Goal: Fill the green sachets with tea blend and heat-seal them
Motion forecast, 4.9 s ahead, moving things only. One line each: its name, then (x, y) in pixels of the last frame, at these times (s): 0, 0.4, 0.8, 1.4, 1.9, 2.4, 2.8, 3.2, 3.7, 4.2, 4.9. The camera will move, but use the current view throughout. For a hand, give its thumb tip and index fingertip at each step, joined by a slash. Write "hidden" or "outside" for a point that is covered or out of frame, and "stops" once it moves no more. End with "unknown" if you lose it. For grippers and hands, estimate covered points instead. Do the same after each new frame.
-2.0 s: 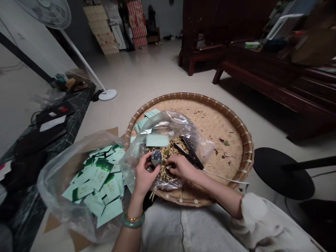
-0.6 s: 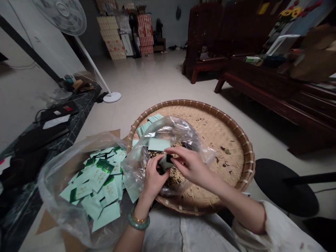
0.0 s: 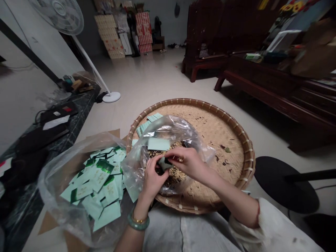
green sachet: (164, 165) (162, 164) (172, 165) (177, 169) (173, 172) (173, 171) (169, 169) (168, 170) (171, 178) (170, 177) (169, 176)
black handheld heat sealer: (185, 145) (185, 145) (185, 145) (185, 145) (185, 145) (185, 145) (187, 154) (188, 152) (182, 161) stops
left hand: (165, 168)/(164, 156) (166, 169)/(162, 155) (167, 175)/(166, 165) (171, 177)/(170, 169) (170, 163)/(169, 163) (175, 166)/(171, 161) (175, 168)/(176, 166) (173, 169)/(173, 168) (178, 174)/(177, 173) (169, 164)/(171, 172) (169, 163)/(169, 172)
right hand: (170, 160)/(163, 158) (168, 165)/(168, 164) (181, 158)/(185, 164) (177, 155)/(178, 161) (174, 164)/(174, 159) (171, 159)/(172, 163) (187, 159)/(186, 144) (187, 156)/(184, 145) (183, 165)/(174, 159) stops

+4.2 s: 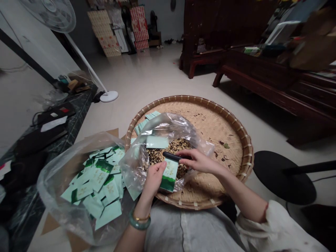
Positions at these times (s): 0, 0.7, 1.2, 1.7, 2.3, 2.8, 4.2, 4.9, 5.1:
green sachet: (158, 142) (158, 142) (158, 142) (158, 142) (153, 142) (152, 142) (167, 169) stops
black handheld heat sealer: (178, 159) (178, 158) (179, 155) (187, 149) stops
left hand: (168, 162)/(170, 170) (167, 161)/(168, 170) (165, 160)/(166, 169) (168, 162)/(168, 173) (92, 176)/(116, 154) (127, 166)/(134, 156) (167, 165)/(166, 172) (169, 166)/(167, 173) (170, 166)/(167, 174)
right hand: (179, 162)/(172, 156) (179, 161)/(174, 156) (180, 155)/(176, 154) (173, 150)/(172, 149) (155, 149)/(155, 144) (152, 146)/(153, 144) (173, 159)/(167, 152) (176, 159)/(169, 153) (176, 158)/(171, 153)

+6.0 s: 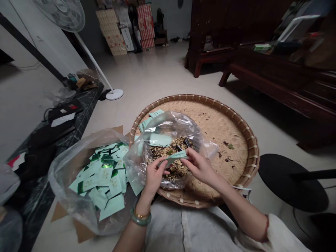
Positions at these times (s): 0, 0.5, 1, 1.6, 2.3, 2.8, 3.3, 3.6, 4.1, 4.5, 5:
green sachet: (175, 157) (173, 161) (174, 160) (159, 158) (159, 157) (160, 157) (161, 157) (166, 157) (167, 160) (166, 159) (160, 156)
left hand: (168, 161)/(169, 158) (171, 164)/(167, 152) (170, 165)/(173, 152) (161, 162)/(156, 150) (160, 161)/(157, 150) (161, 162)/(157, 151) (161, 161)/(158, 151) (164, 162)/(163, 150) (169, 162)/(168, 150) (167, 162)/(164, 149) (161, 160)/(157, 149)
right hand: (180, 160)/(181, 161) (178, 156)/(178, 166) (173, 157)/(172, 167) (180, 169)/(173, 153) (174, 166)/(167, 157) (173, 164)/(168, 159) (174, 157)/(172, 151) (182, 155)/(180, 149) (179, 158)/(168, 157) (178, 151)/(171, 149) (178, 170)/(175, 163)

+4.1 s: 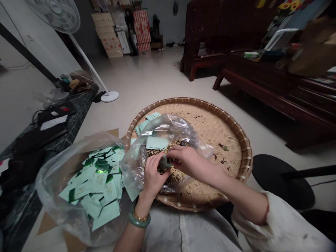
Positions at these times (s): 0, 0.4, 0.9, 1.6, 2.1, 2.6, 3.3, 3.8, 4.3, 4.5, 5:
green sachet: (164, 164) (163, 162) (157, 160) (159, 161) (163, 162) (161, 162) (168, 166) (173, 168) (171, 171) (166, 167) (165, 166)
left hand: (165, 166)/(165, 154) (163, 165)/(161, 153) (158, 164)/(154, 152) (159, 165)/(157, 152) (163, 166)/(162, 153) (164, 165)/(163, 153) (170, 167)/(168, 154) (167, 163)/(171, 163) (178, 172)/(175, 168) (175, 168)/(172, 165) (172, 165)/(170, 163)
right hand: (176, 162)/(165, 161) (175, 154)/(168, 152) (175, 173)/(172, 166) (180, 162)/(177, 161) (172, 154)/(165, 147) (169, 159)/(161, 156) (171, 156)/(173, 160) (171, 156)/(177, 161) (171, 157)/(174, 162) (180, 156)/(178, 151) (185, 155)/(186, 142)

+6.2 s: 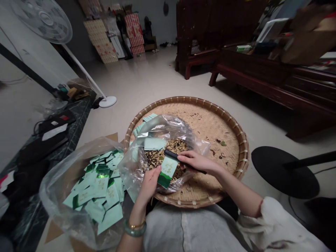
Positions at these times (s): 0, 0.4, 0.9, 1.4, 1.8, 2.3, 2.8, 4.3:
green sachet: (167, 172) (167, 170) (169, 176) (169, 177) (169, 179) (67, 197) hidden hidden
green sachet: (155, 144) (155, 144) (155, 144) (155, 144) (155, 144) (155, 144) (154, 144) (166, 169)
black handheld heat sealer: (179, 158) (184, 159) (191, 171) (191, 167) (173, 155) stops
right hand: (176, 158)/(179, 165) (180, 158)/(180, 162) (182, 161)/(184, 168) (183, 161)/(184, 161) (172, 158)/(173, 163) (153, 148)/(151, 145) (163, 141)/(161, 143) (172, 162)/(169, 162)

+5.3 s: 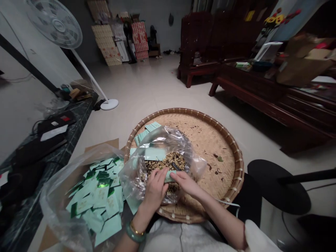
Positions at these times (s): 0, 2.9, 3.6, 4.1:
green sachet: (170, 176) (159, 172) stops
left hand: (165, 183)/(171, 168) (157, 177)/(157, 166) (158, 175)/(157, 164) (159, 176)/(159, 165)
right hand: (169, 173)/(170, 183) (172, 160)/(163, 153) (172, 163)/(170, 154) (171, 170)/(161, 163)

